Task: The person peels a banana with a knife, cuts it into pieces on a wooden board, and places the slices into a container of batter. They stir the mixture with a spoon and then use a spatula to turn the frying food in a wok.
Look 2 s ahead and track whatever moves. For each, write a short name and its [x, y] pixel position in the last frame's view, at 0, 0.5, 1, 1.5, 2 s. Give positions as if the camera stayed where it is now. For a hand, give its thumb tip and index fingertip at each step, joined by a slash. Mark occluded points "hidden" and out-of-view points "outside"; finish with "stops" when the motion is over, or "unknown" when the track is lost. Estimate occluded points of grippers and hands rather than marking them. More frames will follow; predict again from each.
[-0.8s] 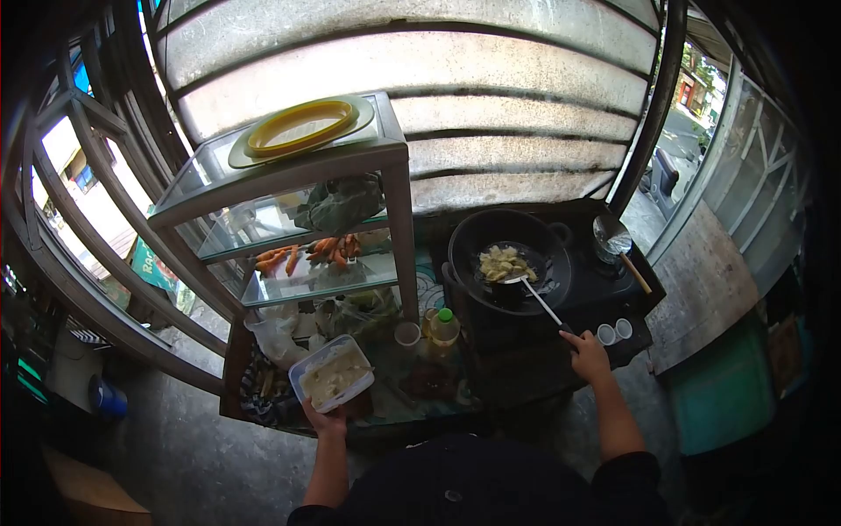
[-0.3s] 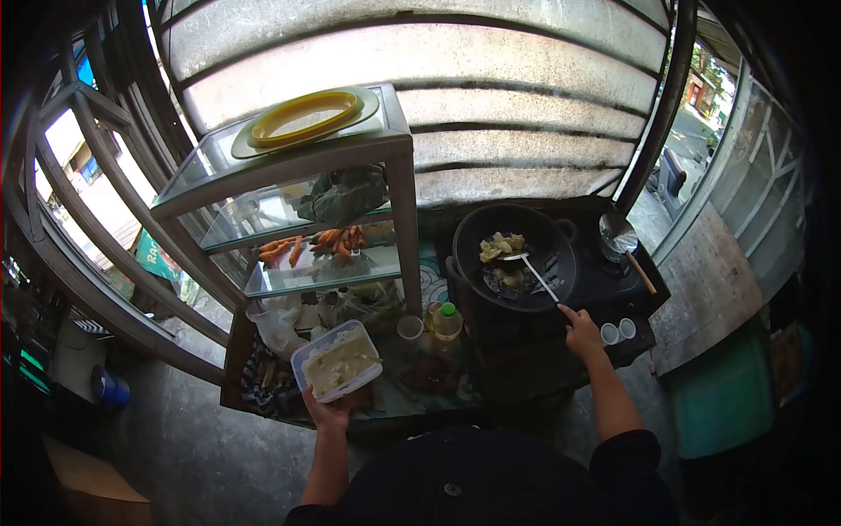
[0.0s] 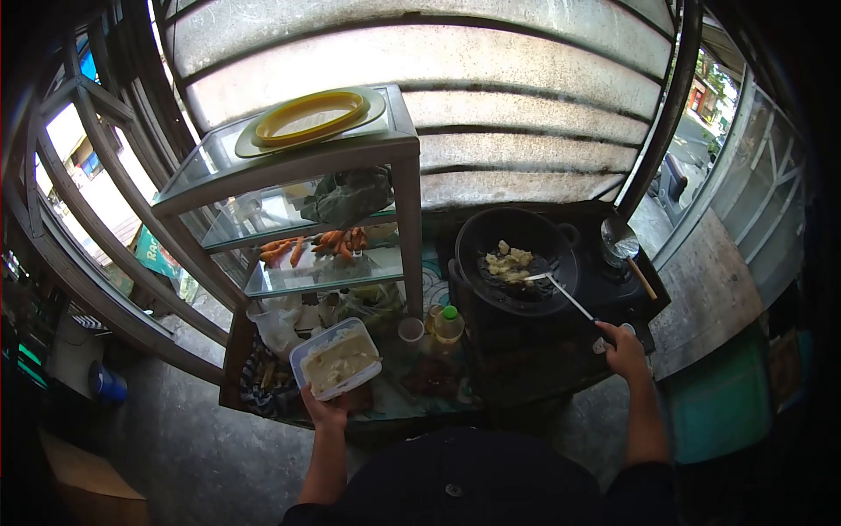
long metal spatula: [564, 292] [549, 297] [540, 288] [565, 297] [541, 292]
right hand: [608, 347]/[601, 322] [588, 355]/[582, 331] [571, 344]/[565, 319] [611, 349]/[604, 326] [577, 344]/[573, 323]

